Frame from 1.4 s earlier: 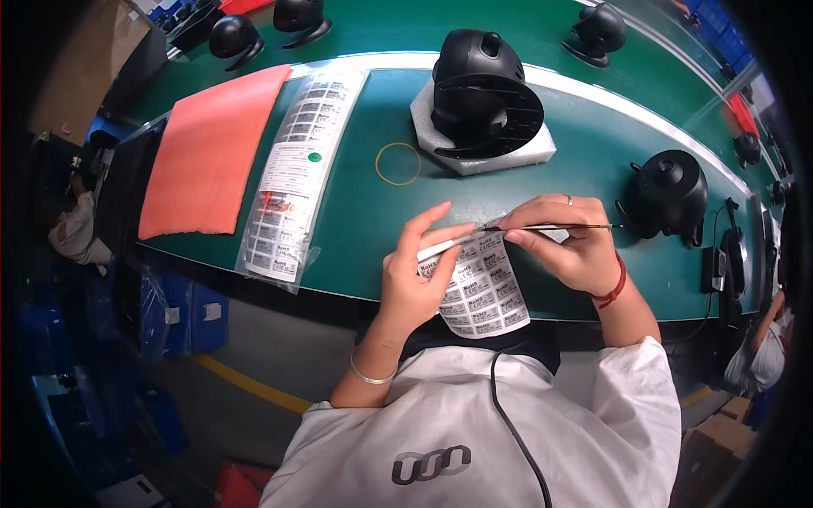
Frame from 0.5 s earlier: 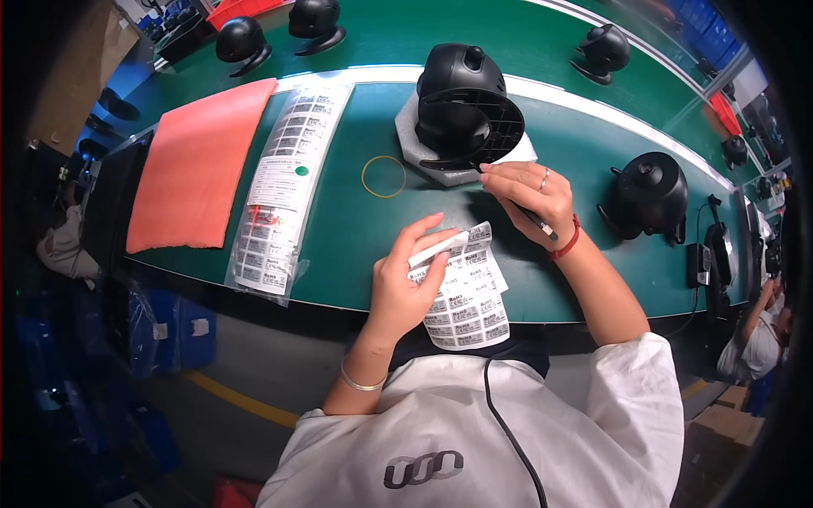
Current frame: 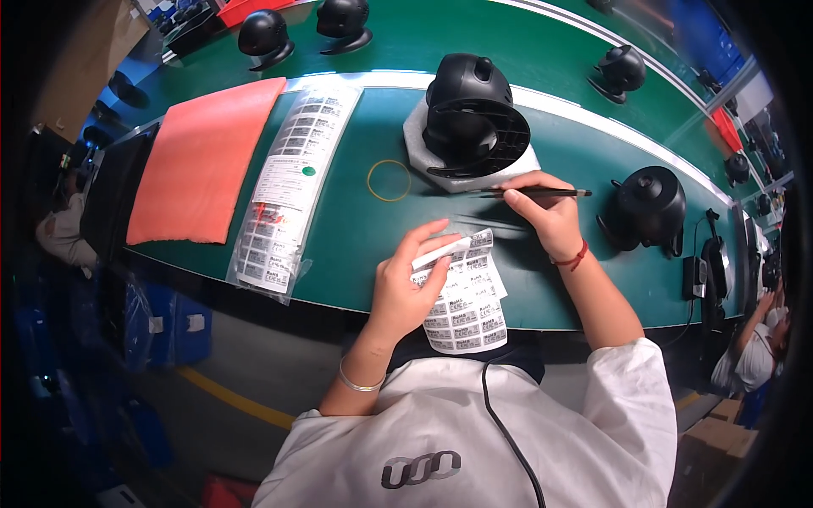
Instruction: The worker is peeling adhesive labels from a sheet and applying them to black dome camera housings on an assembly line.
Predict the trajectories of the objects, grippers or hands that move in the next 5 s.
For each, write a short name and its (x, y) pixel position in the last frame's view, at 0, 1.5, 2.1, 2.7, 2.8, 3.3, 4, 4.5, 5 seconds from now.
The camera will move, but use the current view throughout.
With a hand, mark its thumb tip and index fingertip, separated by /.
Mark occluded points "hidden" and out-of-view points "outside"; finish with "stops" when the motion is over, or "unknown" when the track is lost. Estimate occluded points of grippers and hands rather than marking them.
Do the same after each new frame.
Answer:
black tweezers: (539, 193) (443, 54) (440, 42) (514, 103) (532, 109) (510, 261) (519, 242) (515, 246) (558, 224)
black dome camera housing: (343, 20) (343, 20) (421, 7) (455, 115) (464, 115) (482, 114) stops
left hand: (446, 259)/(442, 223) (453, 257)/(459, 228) (456, 255)/(459, 229) (440, 251)/(433, 219) (439, 250)/(430, 220) (438, 254)/(428, 260) (454, 265)/(433, 225) (449, 263)/(422, 217) (440, 254)/(412, 209)
right hand: (510, 194)/(506, 191) (458, 60)/(445, 49) (453, 41)/(455, 33) (512, 123)/(516, 100) (530, 132)/(535, 118) (481, 273)/(482, 249) (487, 254)/(492, 252) (481, 251)/(490, 246) (528, 215)/(506, 215)

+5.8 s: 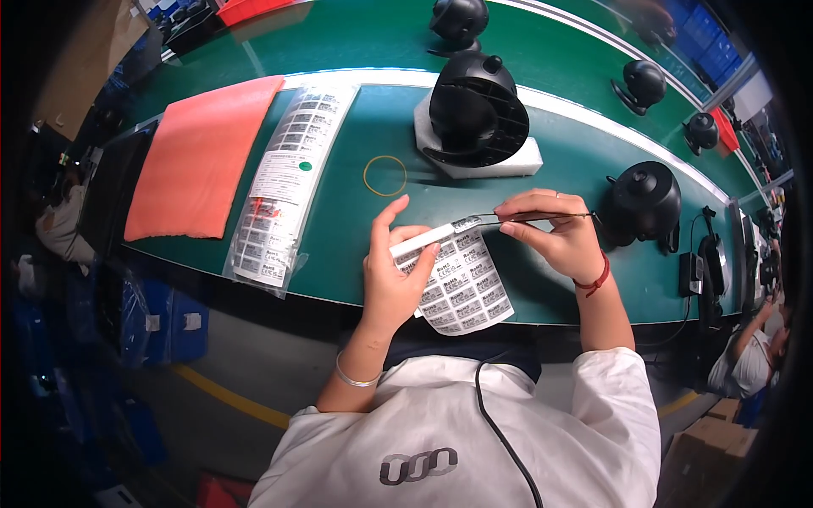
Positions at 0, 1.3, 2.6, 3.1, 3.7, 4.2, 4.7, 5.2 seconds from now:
black tweezers: (533, 217) (514, 211) (497, 203) (586, 150) (478, 43) (493, 72) (591, 102) (599, 86)
black dome camera housing: (478, 109) (478, 109) (478, 109) (478, 109) (505, 6) (506, 19) (553, 26) (553, 26)
black dome camera housing: (459, 22) (459, 22) (459, 22) (459, 22) (459, 22) (459, 22) (616, 58) (642, 59)
left hand: (435, 247)/(405, 199) (437, 252)/(419, 205) (437, 251)/(423, 208) (441, 250)/(427, 208) (437, 252)/(431, 223) (434, 251)/(431, 233) (430, 251)/(426, 235) (426, 250)/(417, 225)
right hand: (507, 231)/(503, 212) (505, 194)/(492, 184) (481, 186)/(478, 178) (577, 103)/(567, 110) (500, 50)/(503, 45) (497, 74)/(509, 67) (614, 115)/(608, 108) (617, 88)/(617, 85)

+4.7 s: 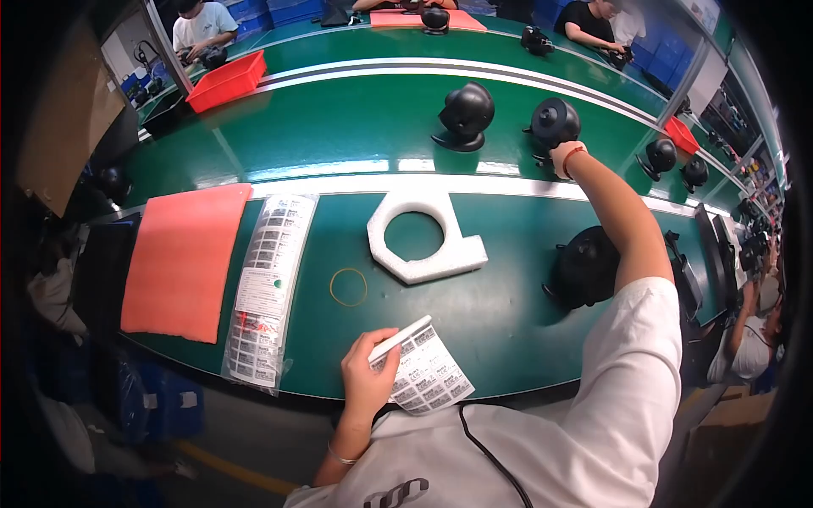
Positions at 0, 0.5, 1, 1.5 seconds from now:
black tweezers: (541, 159) (545, 144) (468, 225) (463, 224)
black dome camera housing: (554, 126) (577, 131) (375, 269) (341, 285)
left hand: (395, 346)/(390, 334) (392, 345)/(380, 326) (388, 344)/(358, 313) (392, 338)/(387, 332)
right hand: (564, 167)/(559, 160) (563, 143)/(563, 138) (471, 230)/(472, 209) (435, 226)/(444, 199)

